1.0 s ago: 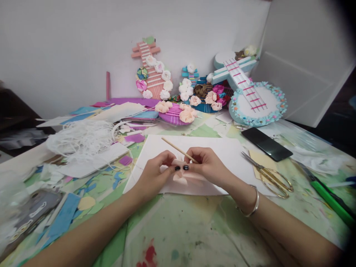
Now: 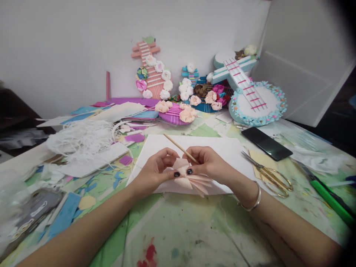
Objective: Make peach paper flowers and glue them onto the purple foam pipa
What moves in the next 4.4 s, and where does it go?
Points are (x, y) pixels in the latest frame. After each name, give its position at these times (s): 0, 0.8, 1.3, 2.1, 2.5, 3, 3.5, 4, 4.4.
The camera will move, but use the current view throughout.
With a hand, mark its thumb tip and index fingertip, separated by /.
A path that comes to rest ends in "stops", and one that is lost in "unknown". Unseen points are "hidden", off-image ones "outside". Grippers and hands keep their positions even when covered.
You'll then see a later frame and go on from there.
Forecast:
peach paper flower: (186, 177) (181, 170) (180, 172) (182, 173) (182, 171) (183, 176) (184, 178) (183, 177) (180, 177)
thin wooden stick: (182, 149) (181, 150) (178, 155) (180, 158) (181, 156) (180, 154) (180, 153) (179, 154) (194, 147)
left hand: (183, 171)/(178, 160) (184, 173)/(175, 159) (175, 167)/(181, 158) (180, 170)/(181, 167) (179, 165)/(177, 166) (177, 161)/(175, 159) (182, 165)/(178, 164) (181, 165)/(179, 157) (179, 160)/(178, 160)
right hand: (186, 173)/(188, 165) (184, 169)/(183, 163) (186, 167)/(184, 167) (186, 172)/(185, 171) (186, 171)/(185, 170) (181, 167)/(184, 166) (181, 161)/(182, 160) (180, 162)/(180, 162) (189, 150)/(186, 151)

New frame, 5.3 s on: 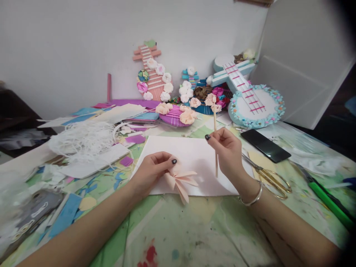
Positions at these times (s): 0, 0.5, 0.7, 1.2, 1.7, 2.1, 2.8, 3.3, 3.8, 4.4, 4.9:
peach paper flower: (178, 179) (179, 178) (179, 179) (177, 181) (178, 180) (178, 180) (180, 175) (180, 170) (180, 164) (180, 165) (177, 173)
thin wooden stick: (216, 143) (190, 160) (190, 161) (194, 160) (192, 159) (192, 161) (189, 160) (188, 160) (188, 161) stops
left hand: (178, 161)/(176, 163) (177, 165)/(176, 163) (178, 165)/(177, 163) (179, 162)/(178, 161) (179, 164)/(179, 162) (179, 166)/(182, 163) (181, 166)/(179, 164) (179, 166)/(180, 165) (181, 170)/(179, 166) (179, 176)/(180, 165) (182, 176)/(182, 166)
right hand: (209, 137)/(214, 143) (191, 162)/(182, 162) (192, 163)/(177, 155) (196, 162)/(175, 158) (188, 160)/(186, 162) (182, 162)/(190, 165) (181, 163)/(192, 162) (183, 162)/(187, 163) (184, 162)/(187, 165) (184, 166)/(185, 166) (184, 164)/(187, 168)

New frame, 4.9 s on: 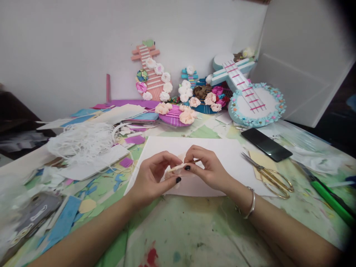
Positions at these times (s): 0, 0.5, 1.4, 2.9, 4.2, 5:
peach paper flower: (177, 174) (177, 167) (178, 165) (179, 174) stops
left hand: (182, 177)/(182, 167) (182, 174)/(176, 160) (180, 172)/(177, 164) (175, 164)/(175, 159) (178, 164)/(175, 166) (179, 169)/(176, 167)
right hand: (184, 165)/(188, 169) (183, 162)/(187, 168) (182, 164)/(186, 166) (182, 162)/(180, 165) stops

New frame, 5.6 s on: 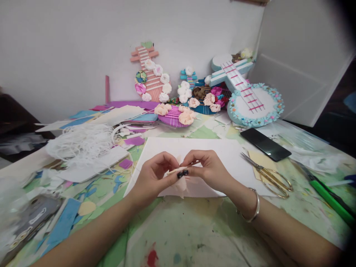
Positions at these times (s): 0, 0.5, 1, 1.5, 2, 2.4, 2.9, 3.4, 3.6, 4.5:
peach paper flower: (180, 179) (179, 177) (179, 178) (179, 179) (182, 177) (181, 177) (180, 177) (178, 174) (179, 173) (177, 163)
left hand: (183, 173)/(177, 170) (180, 169)/(174, 171) (171, 177)/(175, 169) (176, 164)/(176, 161) (180, 172)/(178, 158) (178, 170)/(175, 160) (178, 167)/(174, 162) (177, 168)/(179, 163) (177, 166)/(178, 162) (182, 169)/(176, 156)

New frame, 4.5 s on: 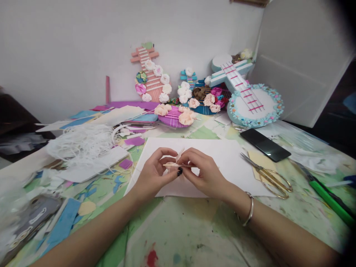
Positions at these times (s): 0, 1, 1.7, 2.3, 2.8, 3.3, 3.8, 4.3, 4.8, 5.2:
peach paper flower: (177, 163) (177, 171) (177, 171) (177, 158) (176, 158) (179, 157) stops
thin wooden stick: (191, 166) (191, 166) (191, 166) (198, 162) (200, 163) (198, 162) stops
left hand: (182, 169)/(176, 157) (182, 167)/(178, 158) (182, 168)/(177, 159) (174, 163)/(173, 158) (175, 164)/(175, 165) (173, 162)/(176, 163) (170, 160)/(174, 160) stops
right hand: (185, 168)/(179, 168) (184, 168)/(180, 167) (184, 167)/(179, 167) (188, 162)/(181, 164) (187, 163)/(185, 166) (184, 164)/(182, 164) (186, 160)/(183, 160) (186, 161)/(184, 162) stops

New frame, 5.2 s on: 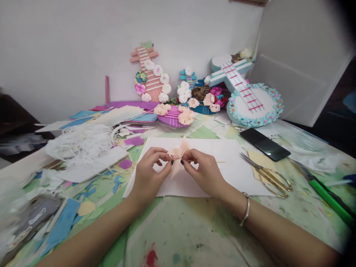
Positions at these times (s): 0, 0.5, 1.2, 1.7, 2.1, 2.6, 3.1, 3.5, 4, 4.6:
peach paper flower: (179, 156) (178, 157) (178, 159) (178, 163) (177, 162) (174, 159) (176, 168) (176, 168) (175, 171) (174, 174)
left hand: (169, 162)/(173, 162) (171, 162)/(172, 161) (171, 162)/(171, 163) (172, 164)/(170, 165) (169, 163)/(169, 164) (172, 160)/(173, 150) (180, 168)/(176, 156) (178, 165)/(172, 159) (178, 167)/(175, 165) (177, 170)/(175, 161)
right hand: (185, 162)/(183, 163) (186, 163)/(184, 164) (186, 164)/(186, 165) (190, 165)/(187, 164) (188, 166)/(185, 165) (185, 164)/(182, 166) (185, 162)/(181, 161) (187, 160)/(180, 160) (187, 157)/(180, 155) (188, 157)/(180, 156)

